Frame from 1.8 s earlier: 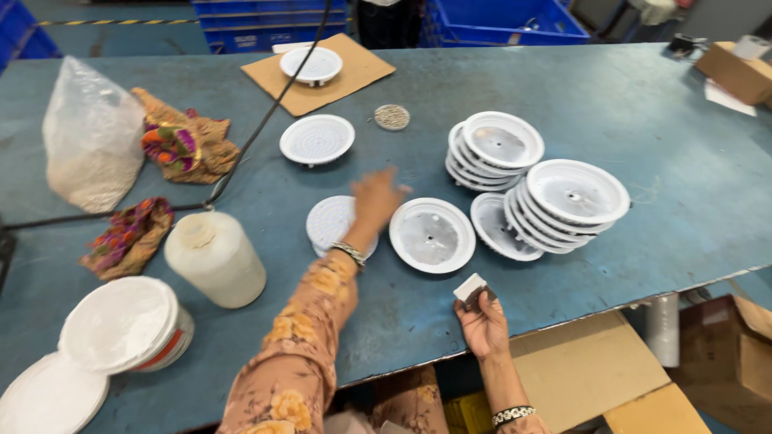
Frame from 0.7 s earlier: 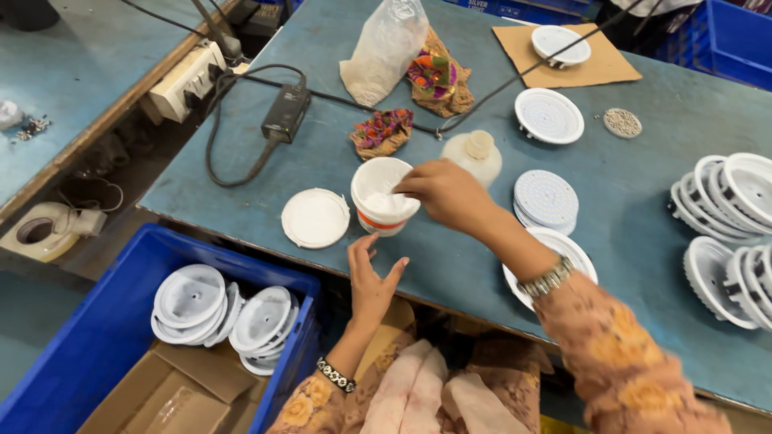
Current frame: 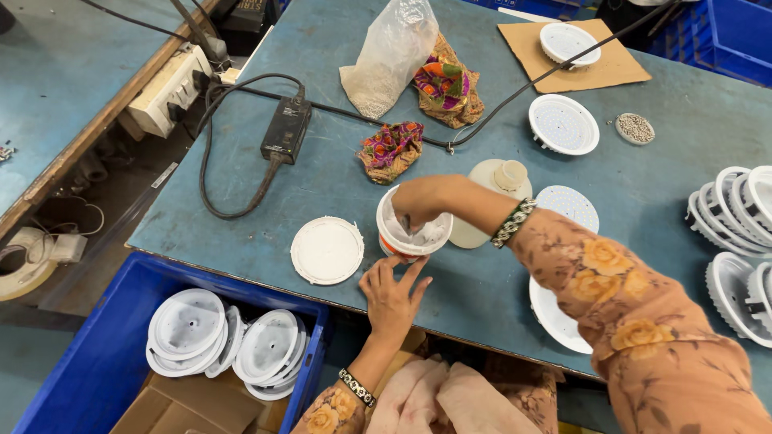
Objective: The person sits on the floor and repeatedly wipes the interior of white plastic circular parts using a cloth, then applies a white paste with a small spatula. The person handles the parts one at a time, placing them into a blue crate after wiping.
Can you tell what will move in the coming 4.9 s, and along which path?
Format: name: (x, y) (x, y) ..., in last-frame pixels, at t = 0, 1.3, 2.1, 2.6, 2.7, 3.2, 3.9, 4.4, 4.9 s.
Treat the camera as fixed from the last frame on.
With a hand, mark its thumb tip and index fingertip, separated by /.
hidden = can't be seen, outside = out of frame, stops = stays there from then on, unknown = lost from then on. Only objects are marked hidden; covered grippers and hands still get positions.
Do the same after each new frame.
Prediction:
small flat metal spatula: (408, 224) (450, 240) (601, 301) (590, 295) (585, 292) (591, 292) (578, 298) (562, 336) (579, 300)
left hand: (429, 278)/(424, 254) (427, 279)/(419, 255) (542, 273)/(530, 265) (533, 291)/(525, 285) (536, 292)/(528, 285) (533, 289)/(528, 283) stops
right hand: (417, 232)/(410, 224) (456, 232)/(450, 226) (609, 308)/(607, 298) (596, 304)/(593, 291) (594, 305)/(591, 290) (601, 302)/(598, 290) (595, 324)/(582, 307) (565, 359)/(560, 340) (601, 323)/(585, 306)

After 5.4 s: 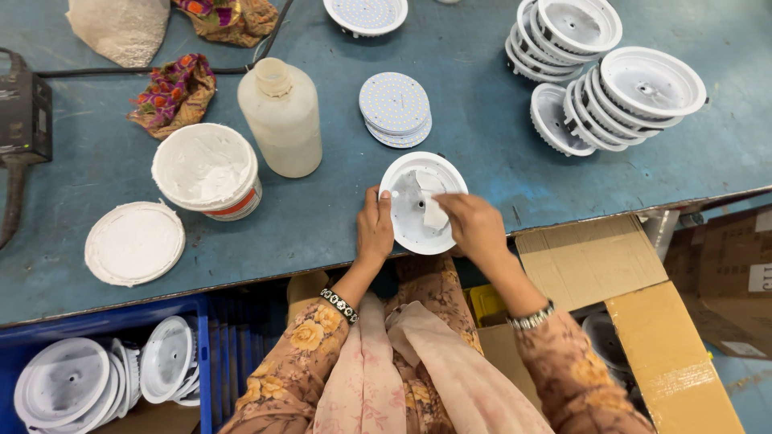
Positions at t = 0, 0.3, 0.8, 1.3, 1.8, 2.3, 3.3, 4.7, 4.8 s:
white round lamp housing: (422, 204) (421, 198) (419, 204) (417, 203) (420, 206) (419, 206) (411, 184) (417, 187) (430, 192)
small flat metal spatula: (432, 188) (402, 196) (427, 180) (394, 192) (436, 232) (407, 205) (453, 191) (441, 199) (470, 183)
left hand: (384, 191)/(385, 189) (378, 189)/(382, 186) (380, 192)/(384, 189) (377, 190)/(382, 187) (375, 191)/(382, 187) (375, 190)/(383, 189) (400, 211)/(375, 194) (414, 220)/(382, 200) (422, 228)/(399, 211)
right hand: (447, 209)/(436, 198) (410, 217)/(394, 200) (439, 190)/(425, 177) (417, 203)/(398, 191) (470, 242)/(439, 241) (423, 213)/(404, 204) (460, 196)/(454, 186) (455, 201)/(448, 192) (476, 185)/(473, 174)

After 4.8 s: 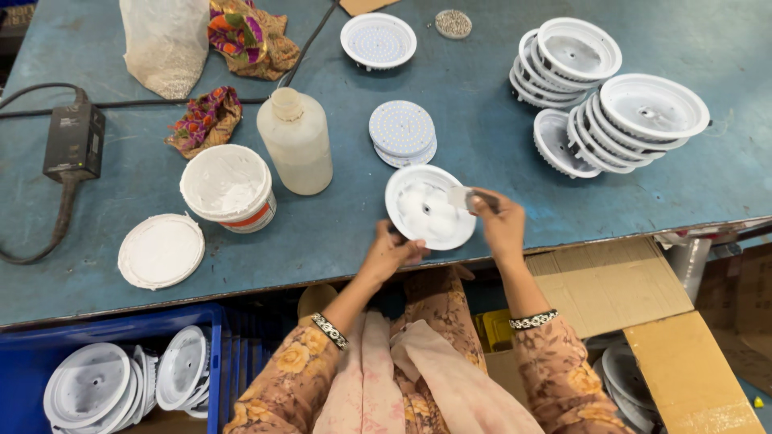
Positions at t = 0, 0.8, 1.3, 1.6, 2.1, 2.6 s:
small flat metal spatula: (469, 199) (486, 212) (457, 198) (430, 218) (434, 248) (429, 202)
round LED board with metal back: (401, 128) (405, 138) (410, 197) (411, 208) (396, 199) (321, 285)
left hand: (422, 242)/(403, 226) (436, 154)/(414, 107) (377, 173)/(405, 151) (405, 226)/(391, 155) (398, 201)/(361, 159) (271, 279)/(306, 248)
right hand: (474, 201)/(472, 191) (502, 208)/(493, 207) (481, 212)/(472, 198) (453, 229)/(443, 214) (458, 269)/(449, 253) (448, 209)/(444, 197)

